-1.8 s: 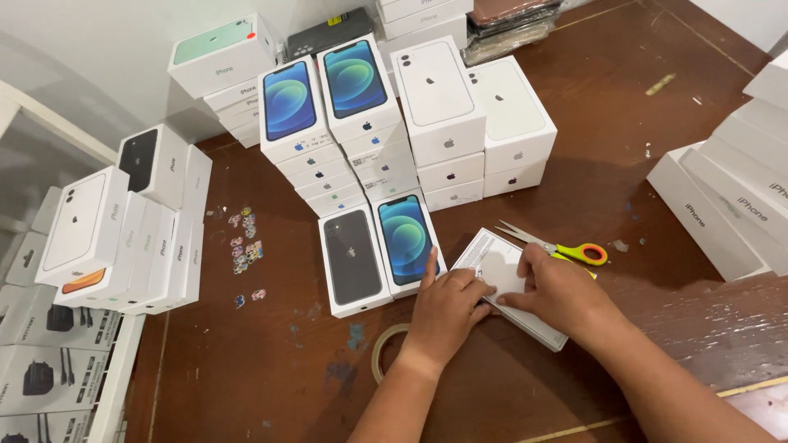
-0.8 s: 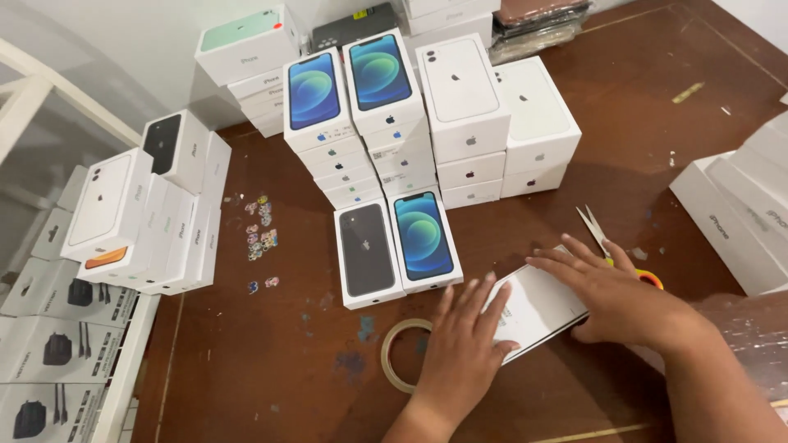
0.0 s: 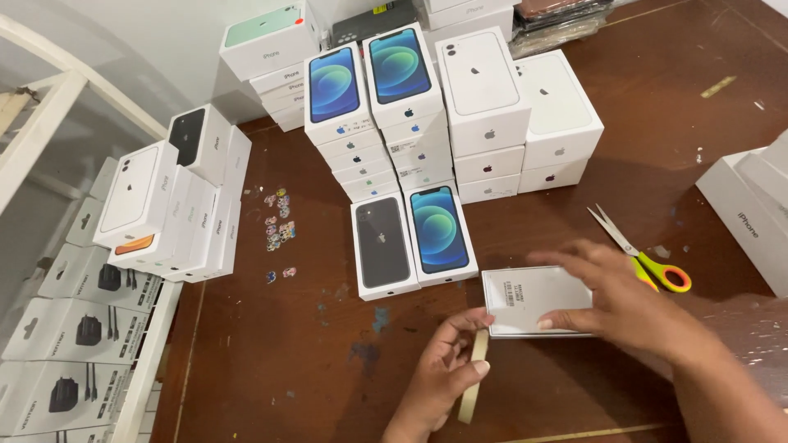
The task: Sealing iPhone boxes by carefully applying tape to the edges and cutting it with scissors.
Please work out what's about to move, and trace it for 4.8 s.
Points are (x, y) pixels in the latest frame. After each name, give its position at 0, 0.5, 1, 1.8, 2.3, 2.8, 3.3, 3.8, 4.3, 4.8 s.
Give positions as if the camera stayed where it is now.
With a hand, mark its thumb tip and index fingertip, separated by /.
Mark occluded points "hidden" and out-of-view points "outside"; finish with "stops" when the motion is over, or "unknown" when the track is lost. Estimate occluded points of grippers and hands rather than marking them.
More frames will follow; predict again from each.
roll of clear tape: (474, 374) (512, 379) (496, 403) (485, 395) (441, 378) (443, 384) (445, 389) (444, 387) (447, 392) (450, 399)
scissors with yellow and orange handles: (634, 253) (634, 253) (634, 253) (636, 253) (601, 240) (529, 346) (522, 350) (560, 343) (620, 231) (626, 237)
left hand: (487, 364)/(484, 316) (528, 370)/(485, 299) (507, 359)/(474, 285) (487, 346)/(468, 288) (440, 333)/(420, 283) (459, 343)/(443, 280) (465, 350)/(453, 284) (457, 344)/(440, 281) (462, 345)/(451, 289) (470, 358)/(466, 299)
right hand: (544, 324)/(530, 259) (520, 313)/(525, 313) (517, 310)/(514, 310) (636, 293)/(675, 301) (636, 268)/(643, 262) (583, 396)/(598, 375) (575, 394)/(585, 374) (619, 378)/(597, 367) (637, 260)/(666, 242) (642, 264)/(643, 251)

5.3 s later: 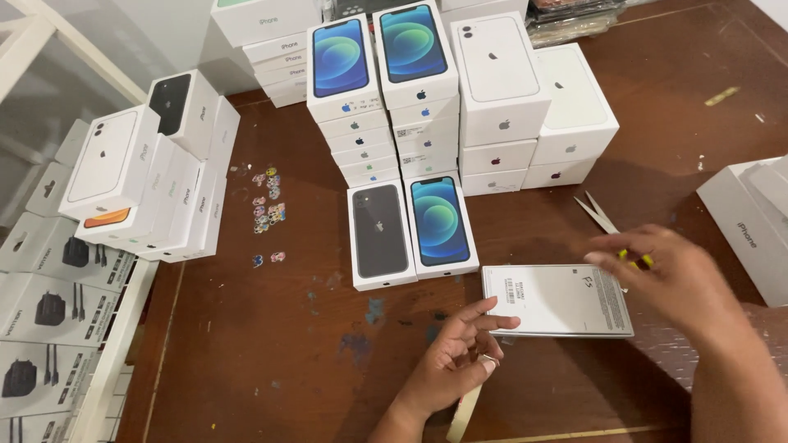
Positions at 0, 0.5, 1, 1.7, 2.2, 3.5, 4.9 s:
white iPhone box with purple screen picture: (557, 300) (557, 300) (557, 300) (557, 300) (553, 296) (560, 298) (526, 263)
roll of clear tape: (467, 406) (468, 409) (487, 416) (413, 356) (421, 354) stops
left hand: (492, 363)/(493, 305) (500, 365)/(503, 304) (497, 375)/(518, 320) (465, 344)/(478, 301) (581, 351)/(565, 288) (579, 351)/(568, 326) (532, 319)/(508, 266)
right hand: (592, 258)/(591, 248) (528, 327)/(521, 317) (548, 311)/(552, 310) (567, 335)/(564, 336) (576, 329)/(572, 332) (594, 270)/(599, 251) (571, 258)/(551, 223)

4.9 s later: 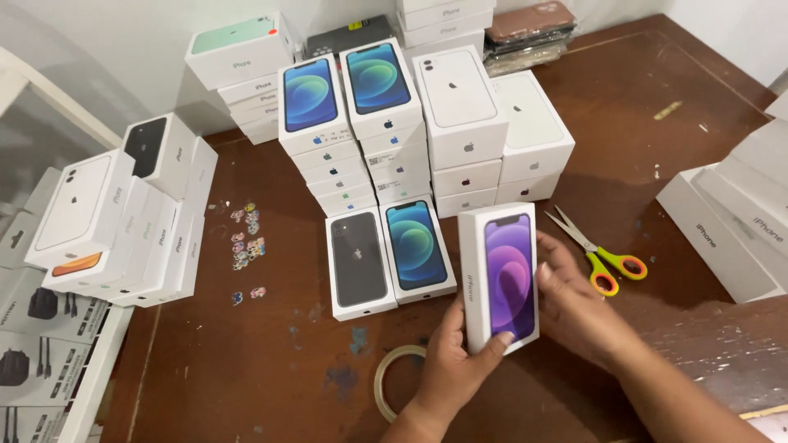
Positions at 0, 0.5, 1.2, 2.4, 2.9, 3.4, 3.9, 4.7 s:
white iPhone box with purple screen picture: (501, 278) (509, 312) (509, 294) (506, 295) (528, 309) (517, 332) (473, 298) (477, 286)
left hand: (509, 334)/(483, 282) (531, 372)/(485, 284) (478, 335)/(457, 273) (470, 323)/(461, 276) (492, 332)/(483, 279) (488, 331)/(479, 285) (446, 305)/(427, 262) (474, 339)/(432, 261)
right hand: (541, 270)/(521, 237) (543, 277)/(510, 289) (527, 297)/(545, 232) (522, 308)/(545, 237) (550, 264)/(553, 238) (534, 283)/(535, 255) (514, 352)/(494, 315) (525, 349)/(505, 302)

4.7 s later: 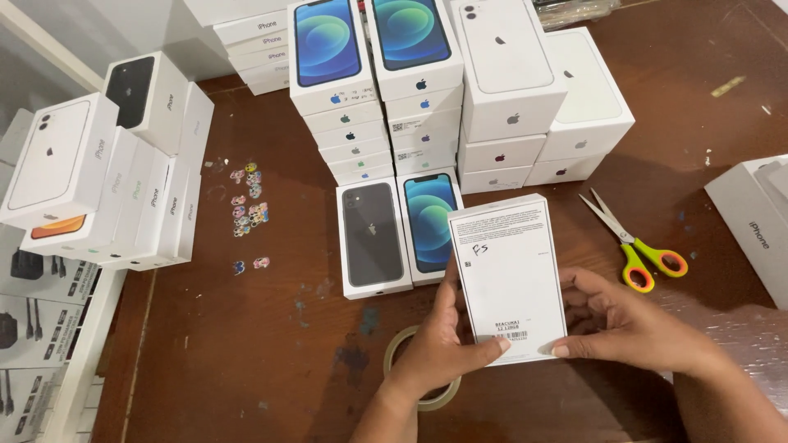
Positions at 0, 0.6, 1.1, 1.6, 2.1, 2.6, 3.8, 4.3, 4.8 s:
white iPhone box with purple screen picture: (507, 282) (510, 281) (513, 282) (516, 283) (514, 282) (483, 287) (532, 242) (509, 240) (512, 241)
left hand: (503, 343)/(458, 250) (505, 339)/(459, 249) (506, 340)/(464, 250) (507, 341)/(464, 250) (506, 340)/(463, 249) (496, 351)/(467, 269) (530, 348)/(470, 258) (506, 319)/(507, 262) (494, 308)/(491, 258)
right hand: (554, 353)/(534, 298) (549, 350)/(528, 295) (550, 349)/(526, 285) (546, 350)/(522, 284) (550, 350)/(527, 278) (534, 351)/(535, 303) (557, 268)/(552, 225) (529, 255)/(524, 223) (526, 308)/(526, 242)

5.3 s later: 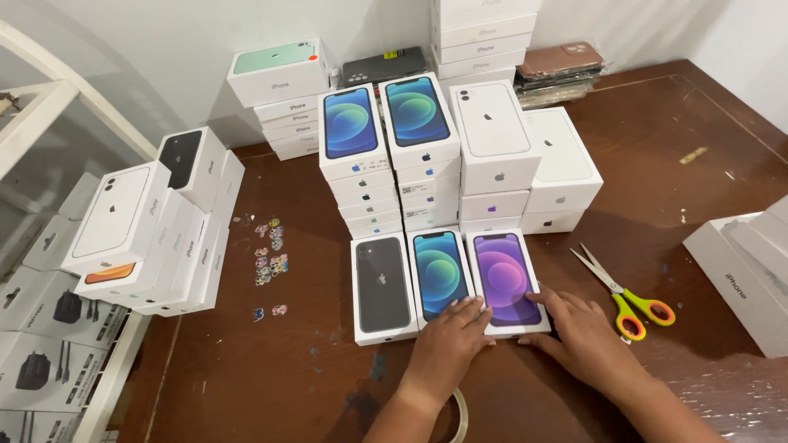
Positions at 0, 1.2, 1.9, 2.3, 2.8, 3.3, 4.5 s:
white iPhone box with purple screen picture: (506, 283) (499, 267) stops
left hand: (492, 339)/(489, 310) (484, 325)/(490, 304) (490, 326)/(476, 286) (408, 337)/(408, 291) (434, 333)/(419, 292) (428, 333)/(418, 296) (462, 335)/(446, 287)
right hand: (522, 341)/(529, 295) (517, 321)/(523, 281) (517, 319)/(520, 280) (517, 326)/(527, 273) (523, 320)/(531, 276) (518, 321)/(523, 287) (517, 325)/(521, 288)

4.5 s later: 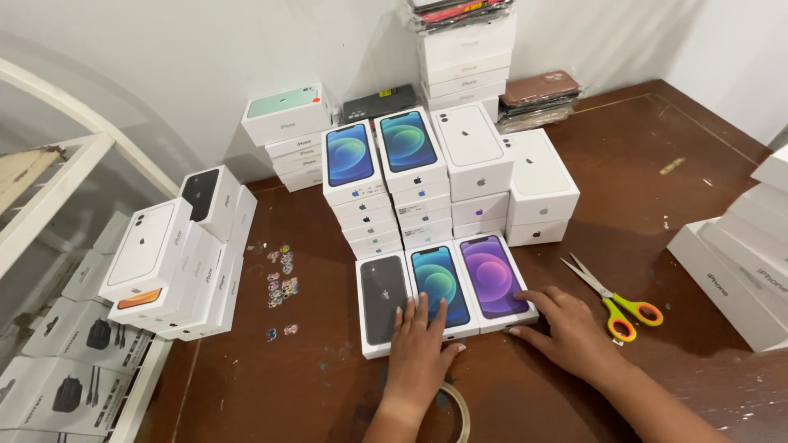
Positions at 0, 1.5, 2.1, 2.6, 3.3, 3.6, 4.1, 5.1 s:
white iPhone box with purple screen picture: (495, 281) (480, 260) stops
white iPhone box with lavender phone back picture: hidden (733, 257) (497, 341) (506, 348) (508, 348) (487, 340) (493, 335) (509, 365)
left hand: (462, 344)/(444, 300) (720, 271)/(682, 246) (475, 343)/(472, 312) (467, 351)/(466, 320) (473, 358)/(470, 317) (456, 343)/(450, 308) (471, 369)/(449, 304) unknown
right hand: (513, 331)/(515, 297) (709, 329)/outside (526, 319)/(511, 305) (539, 331)/(525, 315) (545, 333)/(531, 314) (511, 363)/(508, 306) (515, 356)/(514, 303) (538, 383)/(539, 338)

